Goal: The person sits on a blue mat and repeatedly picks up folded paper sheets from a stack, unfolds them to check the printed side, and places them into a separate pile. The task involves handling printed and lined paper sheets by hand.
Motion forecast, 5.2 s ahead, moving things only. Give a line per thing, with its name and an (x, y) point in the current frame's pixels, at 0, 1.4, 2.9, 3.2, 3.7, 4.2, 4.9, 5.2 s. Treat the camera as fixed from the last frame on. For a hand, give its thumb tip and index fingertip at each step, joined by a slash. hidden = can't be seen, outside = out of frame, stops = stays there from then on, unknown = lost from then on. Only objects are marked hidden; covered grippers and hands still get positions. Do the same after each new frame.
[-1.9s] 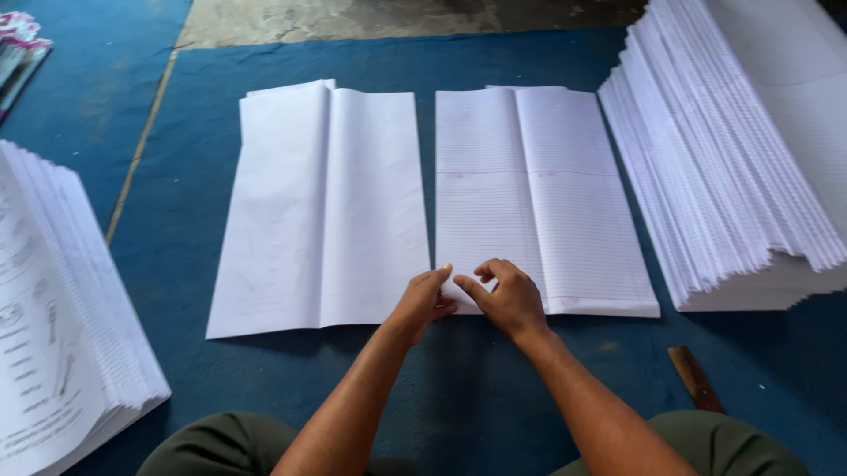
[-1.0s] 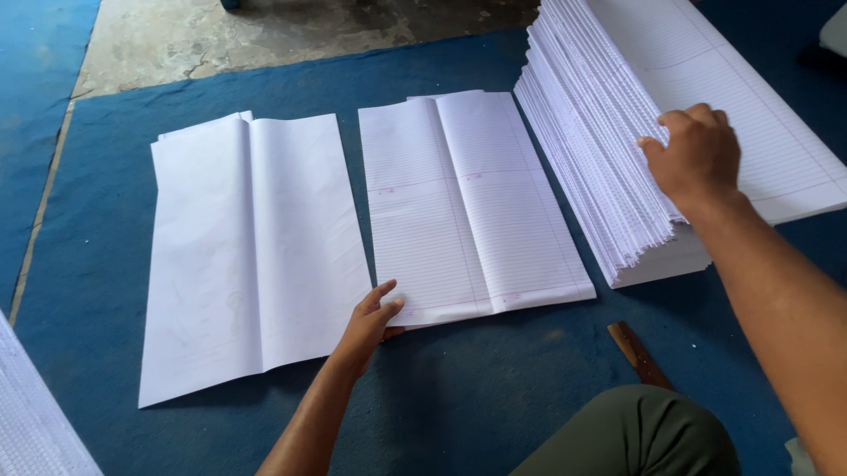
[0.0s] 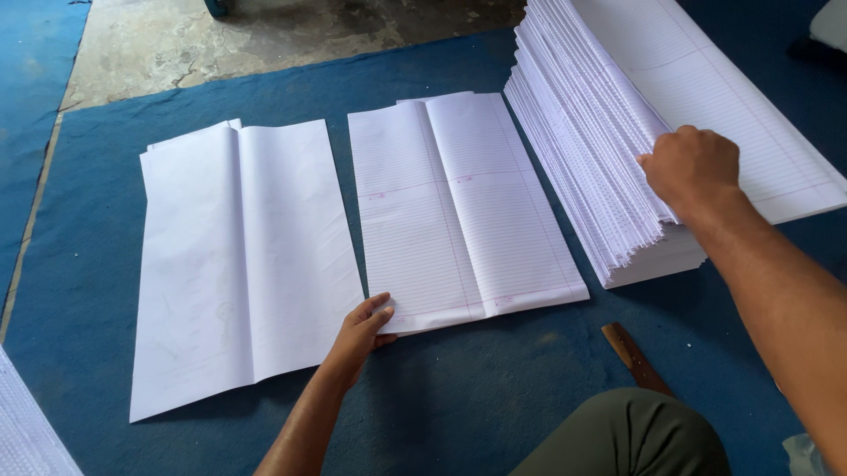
folded bundle of lined paper: (701, 90) (653, 116) (508, 185) (509, 186) (510, 184) (505, 188) (535, 194) (535, 198)
lined paper sheet with centre crease: (458, 204) (460, 207) (432, 216) (433, 216) (433, 215) (430, 206) (483, 198) (485, 201)
left hand: (388, 308)/(387, 298) (396, 305)/(390, 296) (395, 312)/(390, 302) (394, 313)/(389, 302) (394, 313)/(388, 300) (441, 290)/(427, 263) (563, 288)/(542, 257) (565, 299)/(545, 266)
right hand: (642, 159)/(669, 166) (613, 174)/(628, 120) (541, 204)/(548, 178) (542, 204)/(547, 180) (545, 207)/(553, 181) (548, 212)/(561, 187) (539, 225)/(540, 196) (540, 196)/(534, 219)

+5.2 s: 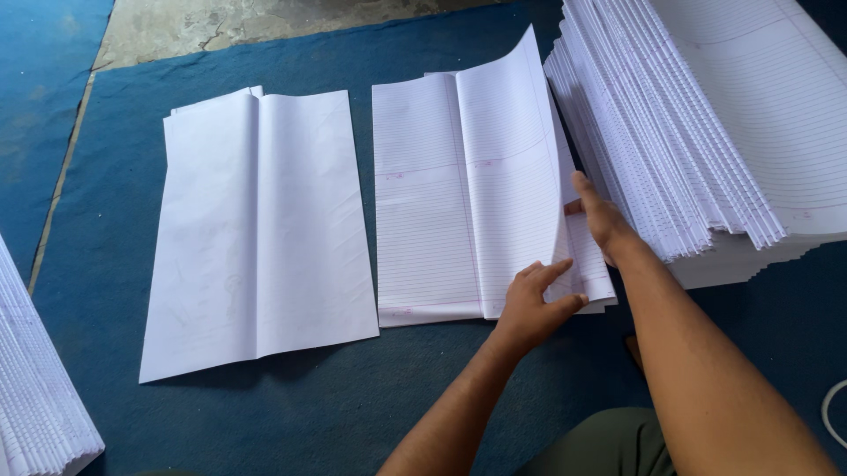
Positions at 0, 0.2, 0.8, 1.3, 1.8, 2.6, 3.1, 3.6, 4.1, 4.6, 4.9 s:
lined paper sheet with centre crease: (510, 188) (521, 189) (526, 191) (523, 192) (519, 190) (485, 176) (394, 193) (352, 205) (360, 211) stops
left hand: (586, 301)/(568, 263) (592, 309)/(560, 239) (482, 277)/(475, 273) (503, 284)/(498, 280) (494, 278)/(485, 277) (430, 264)/(427, 275) (249, 284)/(248, 289) (196, 324)/(181, 334) (215, 336)/(187, 338) (214, 335)/(176, 336) (174, 333)/(179, 331)
right hand: (571, 185)/(561, 210) (551, 212)/(566, 219) (562, 218)/(573, 219) (558, 231)/(573, 218) (555, 221)/(567, 235) (519, 211)/(520, 201) (432, 233)/(430, 223) (392, 244)/(392, 235) (397, 253)/(399, 243) stops

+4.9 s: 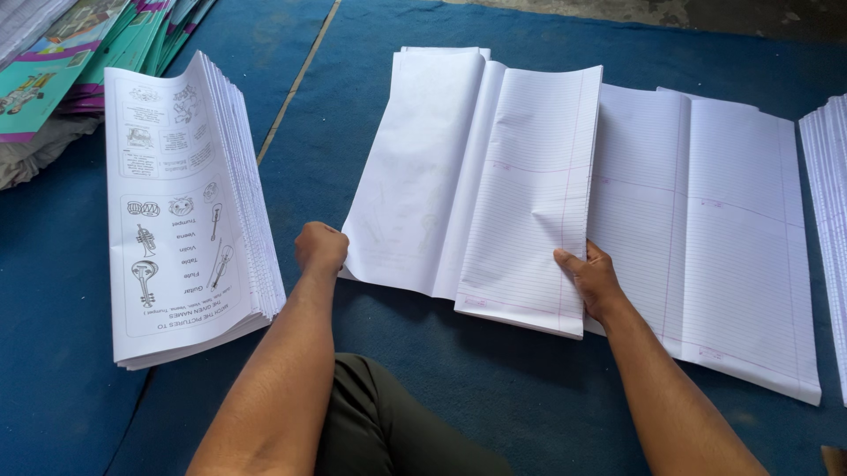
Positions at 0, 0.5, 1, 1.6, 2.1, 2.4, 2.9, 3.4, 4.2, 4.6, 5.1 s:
white sheet with printed pictures: (458, 177) (458, 178) (456, 177) (457, 178) (457, 177) (458, 178) (458, 177) (483, 154) (521, 173) stops
left hand: (336, 242)/(338, 241) (363, 235)/(339, 223) (361, 242)/(353, 227) (368, 238)/(349, 242) (368, 233)/(349, 207) (365, 238)/(359, 227) (399, 209)/(385, 221) (499, 210)/(489, 220) (447, 235)/(446, 244) (452, 238)/(451, 243) (458, 235)/(453, 243)
right hand: (556, 253)/(555, 243) (555, 252)/(555, 243) (555, 253)/(555, 244) (555, 253)/(555, 244) (555, 253)/(557, 243) (555, 253)/(556, 244) (557, 246)/(556, 235) (547, 231)/(546, 224) (553, 236)/(548, 222) (551, 235)/(547, 220) (562, 224)/(547, 223)

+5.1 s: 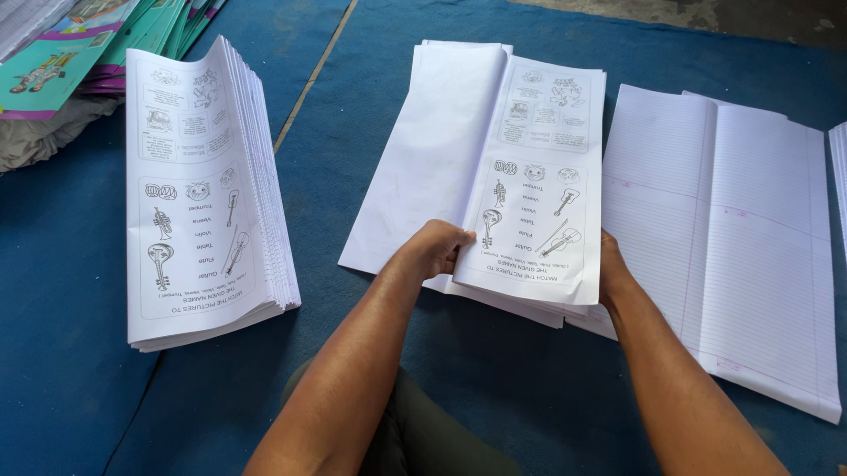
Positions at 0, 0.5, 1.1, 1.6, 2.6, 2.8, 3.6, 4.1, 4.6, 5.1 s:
white sheet with printed pictures: (537, 176) (532, 175) (535, 181) (538, 167) (551, 190) (549, 195) (558, 194) (593, 174) (626, 151) (683, 178)
left hand: (472, 233)/(466, 241) (482, 244)/(475, 241) (486, 242)/(477, 245) (485, 227)/(482, 234) (514, 269)/(503, 263) (509, 276)/(498, 269) (508, 253)/(502, 263) (525, 202)/(527, 209) (558, 143)/(564, 143) (582, 219)/(594, 218)
right hand: (578, 227)/(561, 225) (566, 224)/(577, 213) (564, 229)/(561, 233) (572, 218)/(565, 224) (578, 238)/(581, 238) (568, 257)/(578, 258) (581, 255)/(583, 237) (616, 269)/(614, 244) (634, 279)/(635, 258) (685, 277)/(699, 257)

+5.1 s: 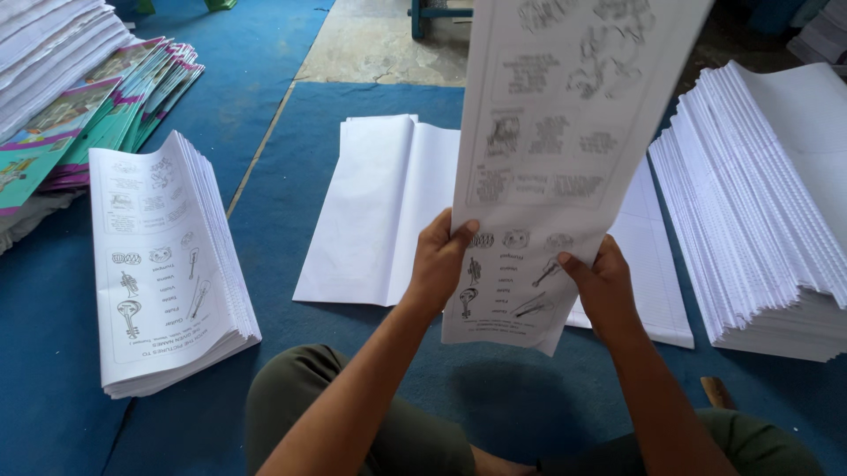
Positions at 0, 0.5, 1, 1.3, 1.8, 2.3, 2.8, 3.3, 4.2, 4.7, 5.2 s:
white sheet with printed pictures: (536, 185) (550, 195) (548, 192) (547, 193) (548, 194) (547, 193) (515, 174) (430, 181) (174, 222) (175, 253) (178, 254)
left hand: (473, 222)/(484, 222) (466, 250)/(473, 244) (465, 254)/(474, 254) (466, 256)/(472, 256) (465, 264)/(471, 269) (468, 273)/(472, 278) (460, 249)/(466, 254) (391, 218)/(395, 218) (149, 257)/(153, 252) (145, 289)/(147, 286) (152, 288)/(138, 286)
right hand: (560, 257)/(569, 242) (573, 261)/(577, 238) (561, 261)/(566, 245) (559, 264)/(562, 250) (551, 271)/(558, 259) (543, 282)/(545, 270) (542, 255)/(555, 242) (464, 214)/(470, 200) (225, 276)/(242, 249) (226, 302)/(243, 272) (236, 303)/(251, 275)

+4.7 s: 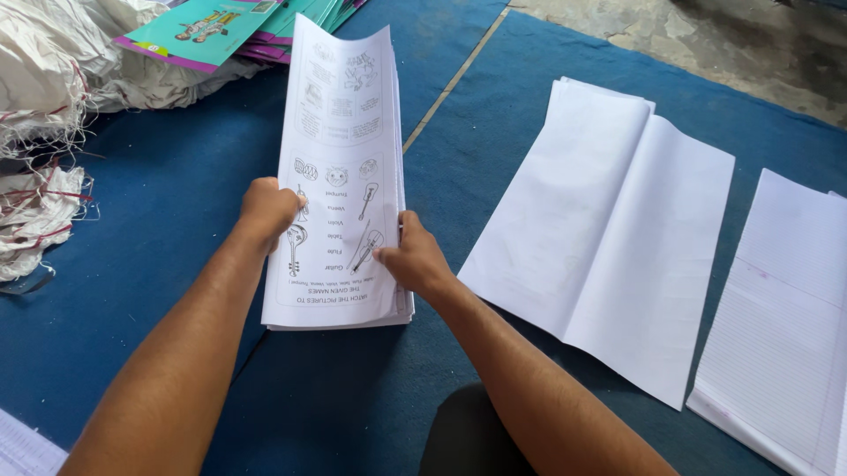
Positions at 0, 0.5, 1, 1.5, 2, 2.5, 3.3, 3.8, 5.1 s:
left hand: (301, 198)/(301, 194) (304, 196)/(290, 188) (305, 202)/(283, 190) (303, 164)/(299, 177) (299, 142)/(292, 160) (288, 156)/(292, 165) (285, 161)/(293, 165) (289, 161)/(292, 162) (372, 113)/(346, 104)
right hand: (376, 248)/(398, 218) (388, 255)/(407, 228) (382, 256)/(422, 219) (363, 208)/(370, 164) (382, 217)/(392, 179) (374, 218)/(383, 180) (369, 222)/(381, 183) (373, 222)/(383, 183) (483, 236)/(497, 206)

